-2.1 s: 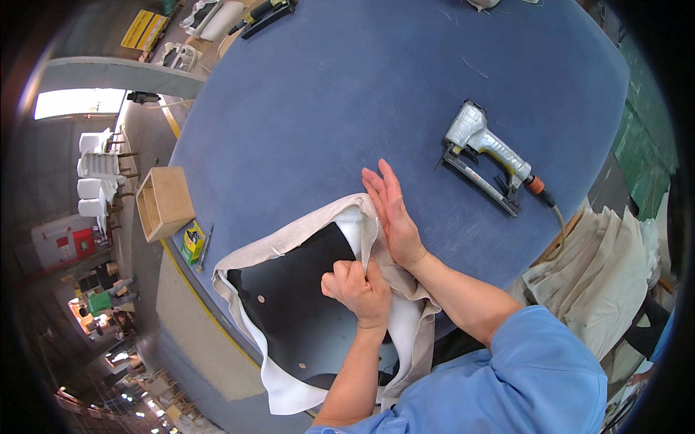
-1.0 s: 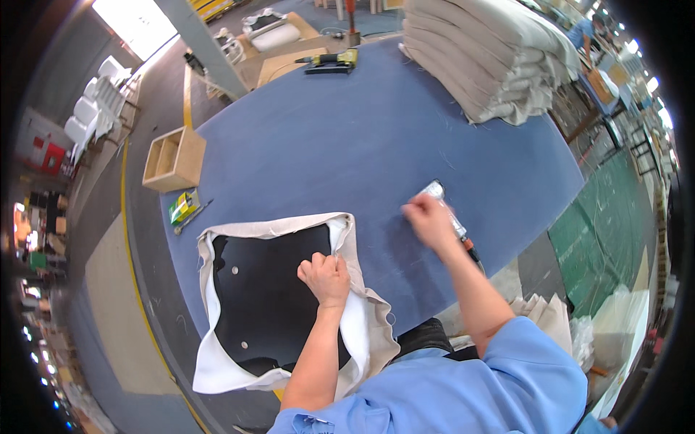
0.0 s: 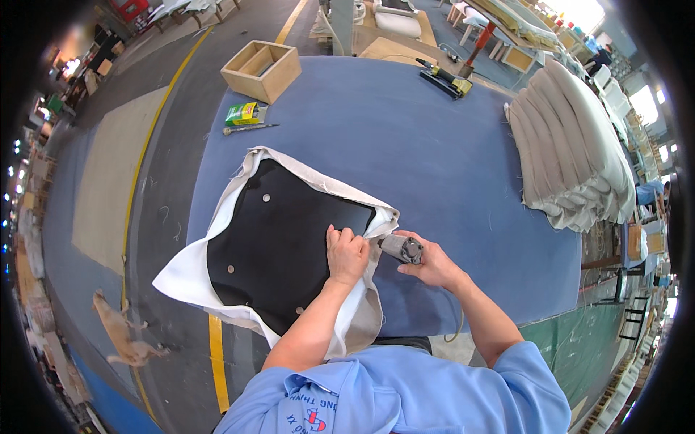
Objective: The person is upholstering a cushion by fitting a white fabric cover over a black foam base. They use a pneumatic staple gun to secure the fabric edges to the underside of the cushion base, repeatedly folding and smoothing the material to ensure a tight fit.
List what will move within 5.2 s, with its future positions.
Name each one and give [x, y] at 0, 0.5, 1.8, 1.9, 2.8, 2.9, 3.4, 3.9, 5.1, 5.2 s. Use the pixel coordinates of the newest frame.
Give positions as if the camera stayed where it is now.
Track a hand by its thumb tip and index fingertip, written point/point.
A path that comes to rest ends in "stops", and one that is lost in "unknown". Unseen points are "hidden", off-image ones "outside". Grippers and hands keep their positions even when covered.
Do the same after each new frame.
beige fabric-covered seat cushion with black base: [280, 250] [279, 249] [282, 249] [275, 257] [348, 257] [347, 254] [368, 236] [327, 243] [272, 232] [254, 225]
silver pneumatic staple gun: [400, 248] [387, 246] [453, 261] stops
left hand: [367, 240]/[361, 247] [365, 244]/[362, 248] [262, 299]/[248, 302] [255, 303]/[242, 306] [371, 294]/[318, 218] [368, 287]/[317, 220] [302, 293]/[270, 238] [208, 290]/[169, 258] [204, 282]/[152, 242] [193, 281]/[143, 246]
right hand: [402, 269]/[398, 234] [392, 266]/[381, 232] [376, 178]/[373, 185] [369, 182]/[366, 190] [351, 312]/[342, 170] [321, 310]/[326, 189] [276, 324]/[241, 301] [454, 96]/[482, 65] [352, 173]/[355, 147] [346, 184]/[353, 159]

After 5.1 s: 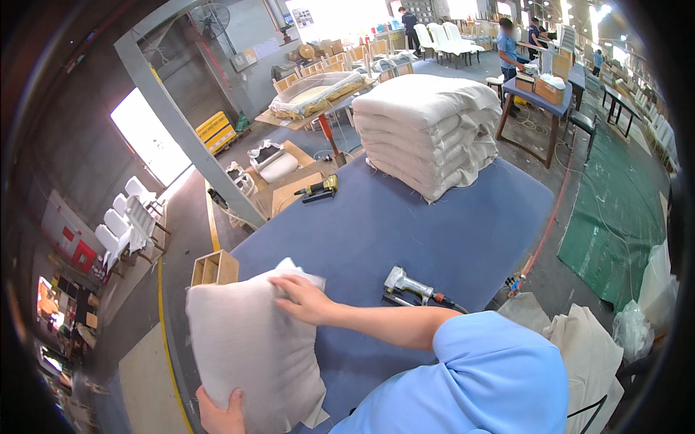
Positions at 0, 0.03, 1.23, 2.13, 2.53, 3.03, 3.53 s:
beige fabric-covered seat cushion with black base: [255, 347] [247, 350] [197, 325] [418, 28] [410, 87] [420, 79] [420, 79]
left hand: [239, 392]/[203, 386] [234, 395]/[199, 392] [215, 428]/[197, 401] [391, 319]/[380, 300] [375, 405]/[362, 403] [378, 386]/[367, 378] [359, 396]/[353, 385]
right hand: [277, 298]/[273, 285] [283, 305]/[281, 291] [324, 349]/[294, 353] [451, 41]/[444, 41] [429, 83]/[426, 91] [488, 253]/[480, 260] [472, 425]/[450, 430]

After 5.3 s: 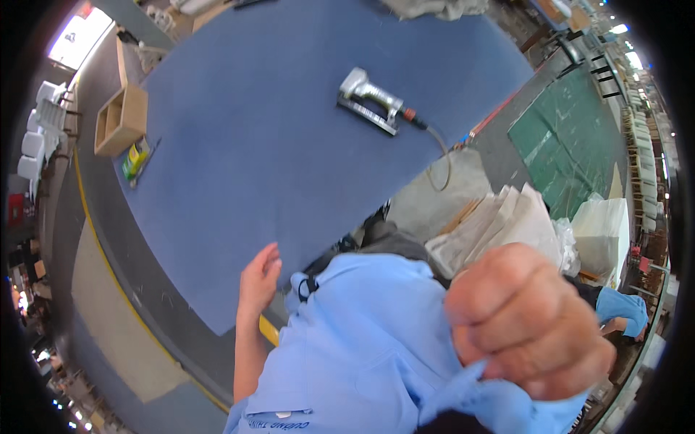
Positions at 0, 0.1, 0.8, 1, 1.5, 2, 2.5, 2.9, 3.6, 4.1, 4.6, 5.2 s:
beige fabric-covered seat cushion with black base: [529, 222] [529, 222] [529, 222] [529, 222] [529, 222] [529, 222] [525, 257] [525, 258] [538, 225] [440, 144] [371, 202] [271, 134]
left hand: [278, 260]/[274, 242] [281, 255]/[277, 237] [292, 229]/[293, 211] [291, 213]/[295, 195] [348, 176]/[351, 161] [481, 209]/[476, 203] [502, 245]/[491, 237] [507, 239]/[494, 236] [550, 174]/[532, 175] [307, 189]/[312, 178] [215, 294]/[237, 270] [162, 299]/[156, 258]
right hand: [486, 403]/[538, 376] [492, 398]/[544, 372] [479, 332]/[466, 291] [444, 206]/[440, 196] [444, 281]/[442, 285] [491, 301]/[486, 304] [526, 304]/[520, 313] [529, 301]/[519, 313] [553, 284]/[544, 282] [539, 201]/[525, 188] [484, 138]/[452, 123] [495, 91]/[403, 16]

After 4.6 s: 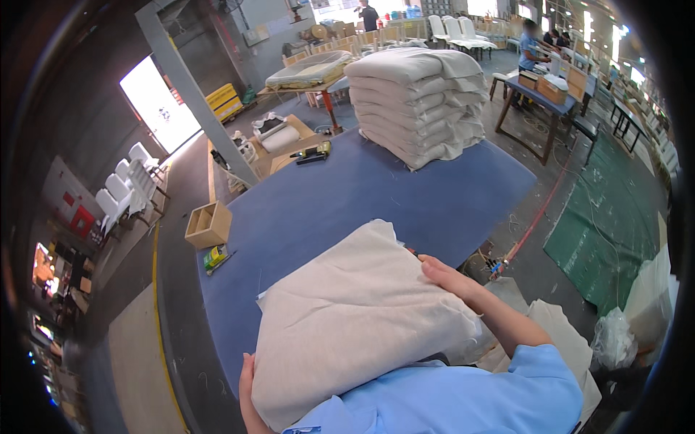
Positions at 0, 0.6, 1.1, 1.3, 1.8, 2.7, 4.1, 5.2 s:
silver pneumatic staple gun: [379, 248] [379, 248] [379, 248] [379, 248] [379, 248] [422, 214] stops
beige fabric-covered seat cushion with black base: [358, 320] [295, 263] [281, 246] [294, 276] [297, 288] [307, 298] [321, 291] [312, 290]
left hand: [240, 352]/[260, 349] [205, 337]/[210, 319] [114, 364]/[124, 346] [148, 331]/[160, 321] [209, 283]/[222, 287] [275, 374]/[286, 375] [291, 386]/[291, 384] [249, 287]/[249, 289]
right hand: [419, 263]/[413, 259] [382, 231]/[348, 199] [325, 184]/[334, 171] [317, 209]/[324, 202] [323, 218]/[331, 224] [418, 206]/[424, 195] [403, 252]/[407, 257] [253, 278]/[250, 275]

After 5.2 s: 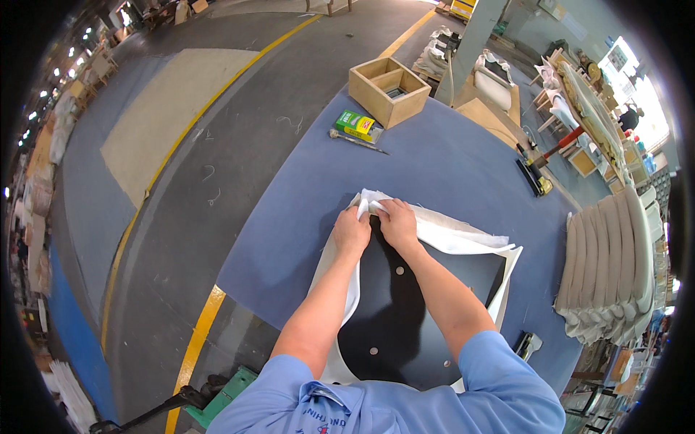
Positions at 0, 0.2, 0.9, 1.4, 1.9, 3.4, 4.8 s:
silver pneumatic staple gun: [528, 346] [528, 346] [528, 346] [518, 354] [530, 297] [523, 351] [525, 344]
beige fabric-covered seat cushion with black base: [413, 304] [414, 303] [412, 306] [420, 307] [419, 310] [435, 313] [425, 307]
left hand: [366, 213]/[362, 211] [363, 215]/[362, 211] [367, 234]/[370, 220] [380, 242]/[379, 222] [385, 244]/[381, 227] [497, 258]/[504, 242] [493, 267]/[500, 259]
right hand: [381, 211]/[382, 203] [386, 214]/[384, 208] [440, 269]/[441, 260] [516, 354]/[522, 354] [520, 294]/[526, 281] [528, 339]/[527, 340] [491, 282]/[495, 273]

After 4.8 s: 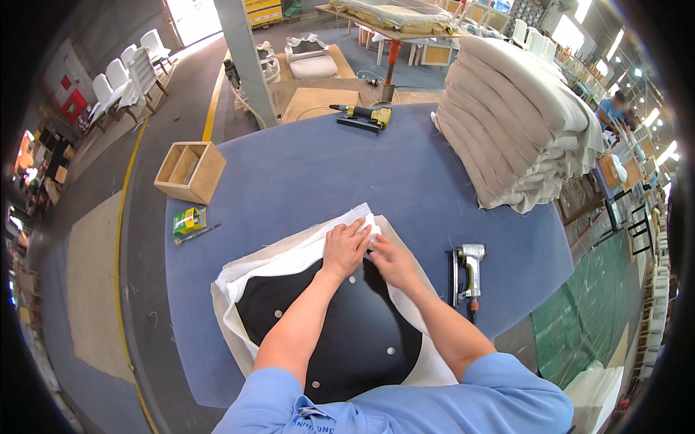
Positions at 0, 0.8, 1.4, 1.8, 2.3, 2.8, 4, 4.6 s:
left hand: [369, 239]/[372, 225] [371, 239]/[364, 229] [345, 217]/[337, 214] [349, 215]/[347, 213] [348, 218]/[347, 216] [351, 223]/[357, 218] [352, 244]/[359, 235] [351, 232]/[341, 214]
right hand: [379, 252]/[380, 239] [465, 269]/[480, 263] [449, 248]/[471, 233] [375, 219]/[377, 217] [382, 221]/[373, 219] [367, 249]/[366, 237] [363, 259]/[361, 243] [389, 232]/[390, 226]

